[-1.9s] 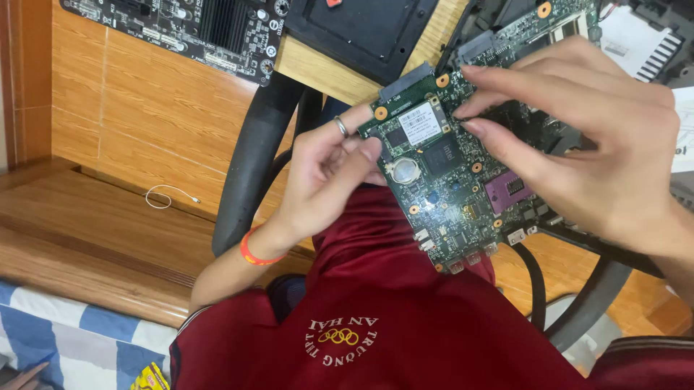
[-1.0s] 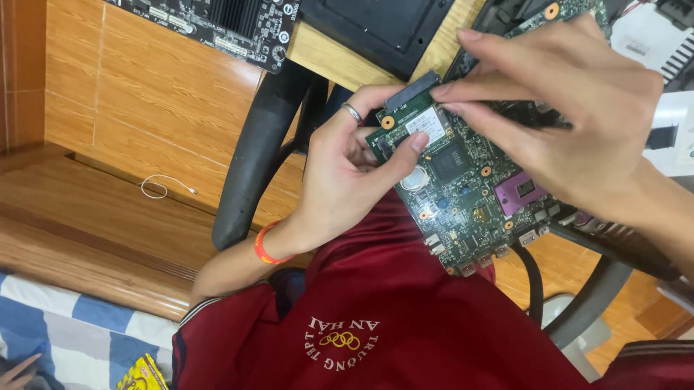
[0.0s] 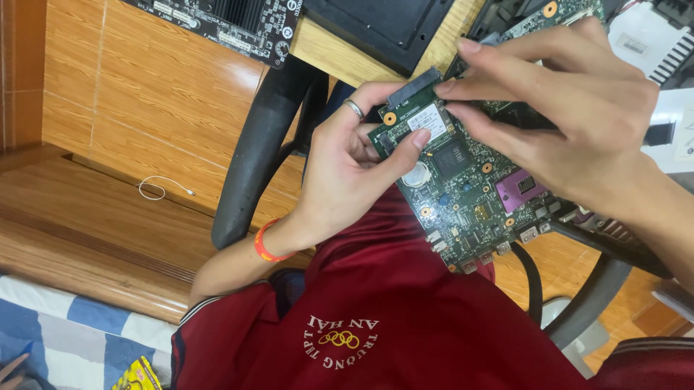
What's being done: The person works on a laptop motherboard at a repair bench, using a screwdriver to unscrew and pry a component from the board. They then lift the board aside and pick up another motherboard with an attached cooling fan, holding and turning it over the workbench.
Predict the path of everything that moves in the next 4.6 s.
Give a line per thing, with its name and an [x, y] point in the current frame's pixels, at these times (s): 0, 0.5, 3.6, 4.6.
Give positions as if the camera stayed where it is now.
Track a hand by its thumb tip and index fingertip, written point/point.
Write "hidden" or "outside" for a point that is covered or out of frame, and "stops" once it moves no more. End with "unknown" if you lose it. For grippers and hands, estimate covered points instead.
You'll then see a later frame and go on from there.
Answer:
green laptop motherboard: [483, 160] [486, 158] [532, 89] [531, 90]
left hand: [421, 140]/[416, 94] [421, 140]/[418, 92] [462, 69]/[459, 28] [465, 64]/[460, 25]
right hand: [464, 106]/[467, 41] [468, 120]/[463, 85] outside outside

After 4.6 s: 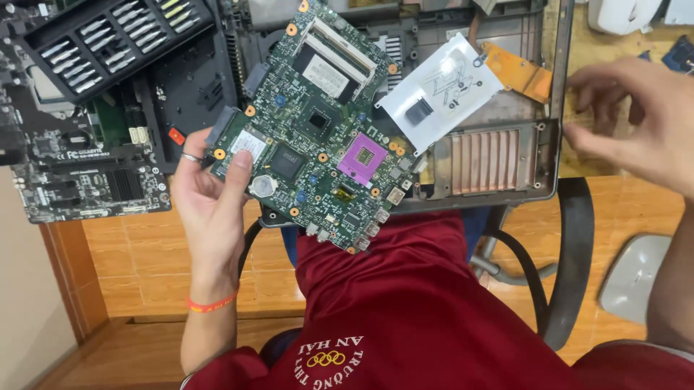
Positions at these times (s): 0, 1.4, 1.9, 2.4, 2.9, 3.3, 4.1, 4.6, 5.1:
green laptop motherboard: [314, 139] [373, 109] [371, 114] [382, 129] [386, 138] stops
silver precision screwdriver: hidden hidden [594, 59] [435, 35] [364, 59] [359, 67] [353, 70] stops
left hand: [243, 152]/[229, 132] [301, 97]/[294, 72] [300, 97]/[296, 71] [318, 108]/[314, 75] [324, 125]/[321, 96] [326, 120]/[323, 93] stops
right hand: [569, 128]/[573, 88] [548, 136]/[565, 81] [593, 74]/[612, 68] [448, 43]/[448, 22] [385, 61]/[371, 21] [372, 67]/[369, 26] [364, 57]/[374, 11] [367, 51]/[379, 10] [365, 53]/[375, 15]

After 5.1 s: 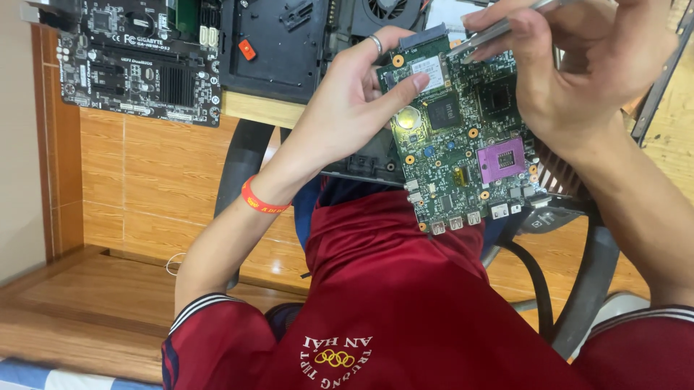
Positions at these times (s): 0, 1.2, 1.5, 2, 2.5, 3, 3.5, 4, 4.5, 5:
silver precision screwdriver: [504, 27] [496, 31] [495, 29] [497, 39] [494, 35] [477, 37] [471, 23] [487, 28] [457, 37] [452, 40]
left hand: [425, 83]/[430, 51] [427, 82]/[426, 54] [427, 81]/[428, 49] [426, 80]/[427, 52] [428, 79]/[430, 47] [424, 80]/[426, 48] [421, 71]/[422, 53] stops
right hand: [520, 12]/outside [529, 22]/outside [533, 21]/outside [511, 29]/outside [514, 23]/outside [494, 42]/[505, 24] [486, 29]/[512, 14] [492, 56]/[490, 30] [479, 43]/[481, 28] [483, 47]/[478, 27]

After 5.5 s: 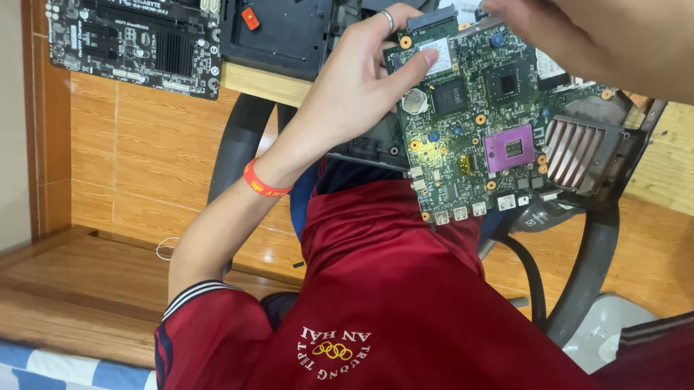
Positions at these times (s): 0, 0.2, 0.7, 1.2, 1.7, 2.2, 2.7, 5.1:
silver precision screwdriver: [477, 25] [503, 26] [507, 14] [507, 12] [479, 11] [498, 24] [509, 19] hidden
left hand: [436, 55]/[436, 34] [435, 56]/[435, 35] [432, 55]/[433, 36] [434, 55]/[432, 32] [435, 57]/[435, 33] [435, 54]/[437, 14] [435, 54]/[437, 6] [448, 47]/[440, 9]
right hand: [508, 40]/[504, 10] [492, 58]/[487, 24] [493, 46]/[494, 24] [492, 53]/[492, 32] [503, 31]/[502, 18] [509, 48]/[487, 28] [513, 48]/[497, 26] [568, 1]/outside

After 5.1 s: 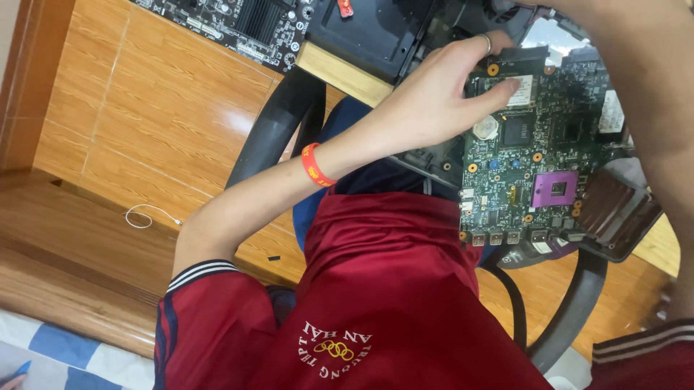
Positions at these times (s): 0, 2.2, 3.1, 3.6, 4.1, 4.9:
left hand: [517, 88]/[515, 53] [521, 83]/[518, 42] [520, 85]/[516, 41] [519, 85]/[518, 40] [522, 83]/[519, 54] [519, 70]/[520, 41]

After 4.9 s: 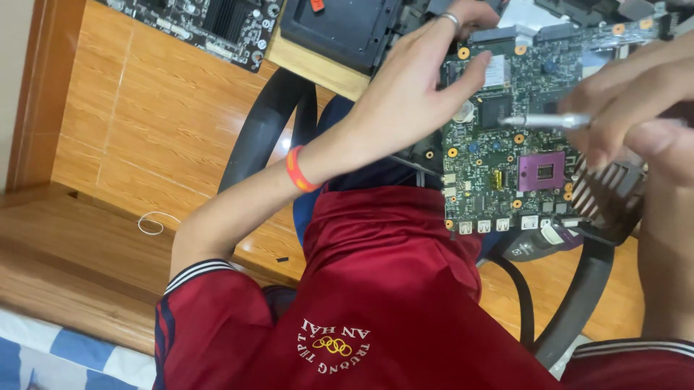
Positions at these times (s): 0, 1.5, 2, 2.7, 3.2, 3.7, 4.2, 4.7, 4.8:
silver precision screwdriver: [558, 120] [530, 128] [527, 132] [515, 136] [625, 78] [576, 49] [539, 52] stops
left hand: [486, 57]/[483, 28] [454, 122]/[457, 102] [457, 127]/[466, 112] [467, 141]/[476, 117] [452, 136]/[471, 99] [446, 148]/[470, 113] [447, 137]/[469, 98] stops
right hand: [628, 122]/[597, 155] [571, 155]/[544, 146] [566, 156]/[536, 149] [554, 149]/[527, 156] [667, 122]/[633, 133] [553, 60]/[539, 61] [557, 34]/[543, 47] [532, 51]/[520, 56] [540, 50]/[528, 61]

